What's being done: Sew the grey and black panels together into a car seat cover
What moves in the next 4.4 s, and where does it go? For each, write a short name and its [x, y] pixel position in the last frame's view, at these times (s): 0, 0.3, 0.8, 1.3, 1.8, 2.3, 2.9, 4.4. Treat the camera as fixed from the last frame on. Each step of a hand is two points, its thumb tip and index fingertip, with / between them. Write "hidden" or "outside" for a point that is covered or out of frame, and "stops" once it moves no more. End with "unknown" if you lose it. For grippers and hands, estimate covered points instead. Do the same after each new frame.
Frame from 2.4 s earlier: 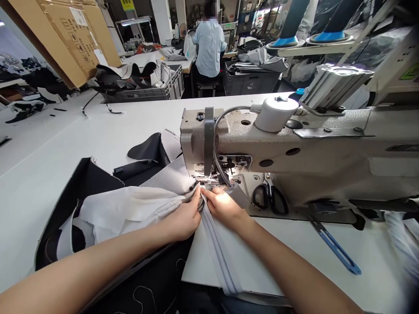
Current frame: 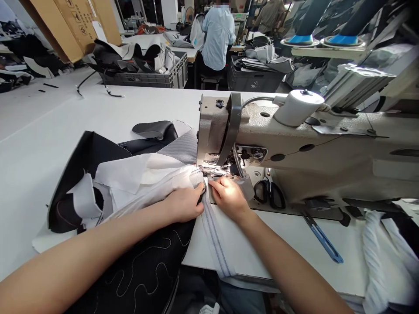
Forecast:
black seat cover with orange stripe and white lining: [131, 188] [129, 188] [136, 179] [130, 184] [137, 183] [142, 187] [147, 185] [152, 181]
white fabric strip with blue lines: [215, 235] [214, 236] [222, 237] [231, 262] [217, 237] [216, 243] [218, 243] [226, 242]
left hand: [200, 202]/[204, 184] [199, 194]/[204, 197] [202, 186]/[204, 188] [183, 213]/[181, 210] [192, 199]/[203, 189] [199, 203]/[205, 183] [203, 190]/[209, 184] [200, 184]/[200, 183]
right hand: [214, 187]/[208, 182] [209, 189]/[202, 186] [217, 197]/[208, 199] [191, 231]/[189, 232] [214, 189]/[207, 184] [210, 188]/[203, 182] [209, 187]/[208, 184] [210, 189]/[204, 179]

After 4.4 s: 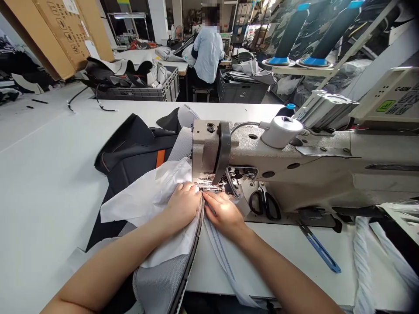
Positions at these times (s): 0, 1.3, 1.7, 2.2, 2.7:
black seat cover with orange stripe and white lining: [147, 201] [87, 250] [106, 213] [80, 237] [82, 239]
white fabric strip with blue lines: [226, 262] [212, 272] [213, 267] [211, 248] [205, 245]
black-handled scissors: [264, 201] [264, 201] [256, 211] [246, 251] [203, 228]
left hand: [197, 201]/[197, 199] [147, 254]/[159, 249] [178, 219]/[177, 222] [167, 213]/[167, 217] [167, 215]/[167, 217]
right hand: [207, 205]/[200, 195] [214, 219]/[208, 213] [248, 233]/[243, 225] [242, 256]/[227, 235] [194, 229]/[188, 216]

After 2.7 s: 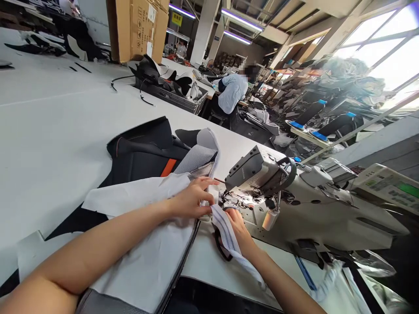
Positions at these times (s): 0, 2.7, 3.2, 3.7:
black seat cover with orange stripe and white lining: [134, 205] [36, 210] [73, 218] [113, 214]
black-handled scissors: [224, 231] hidden [282, 238] [282, 238]
left hand: [212, 208]/[211, 210] [144, 183]/[145, 173] [161, 174]/[163, 162] [159, 252]/[174, 243]

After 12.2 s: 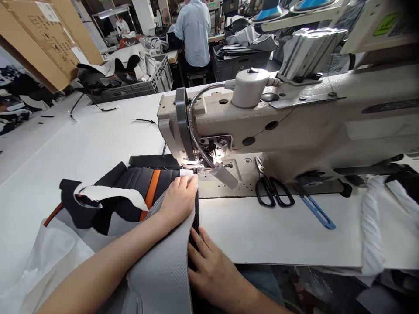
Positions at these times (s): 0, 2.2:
black seat cover with orange stripe and white lining: [108, 218] [132, 195]
grey fabric panel: [160, 257] [169, 237]
right hand: [186, 264]/[176, 256] [203, 195]/[203, 194]

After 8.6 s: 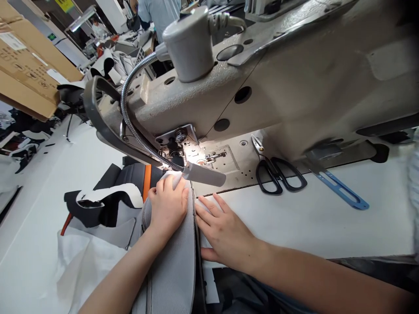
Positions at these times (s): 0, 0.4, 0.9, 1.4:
grey fabric panel: [172, 253] [171, 255] [165, 251] [164, 247]
right hand: [197, 248]/[192, 217] [198, 238]/[202, 234] [195, 248]/[199, 254] [190, 279]/[186, 269]

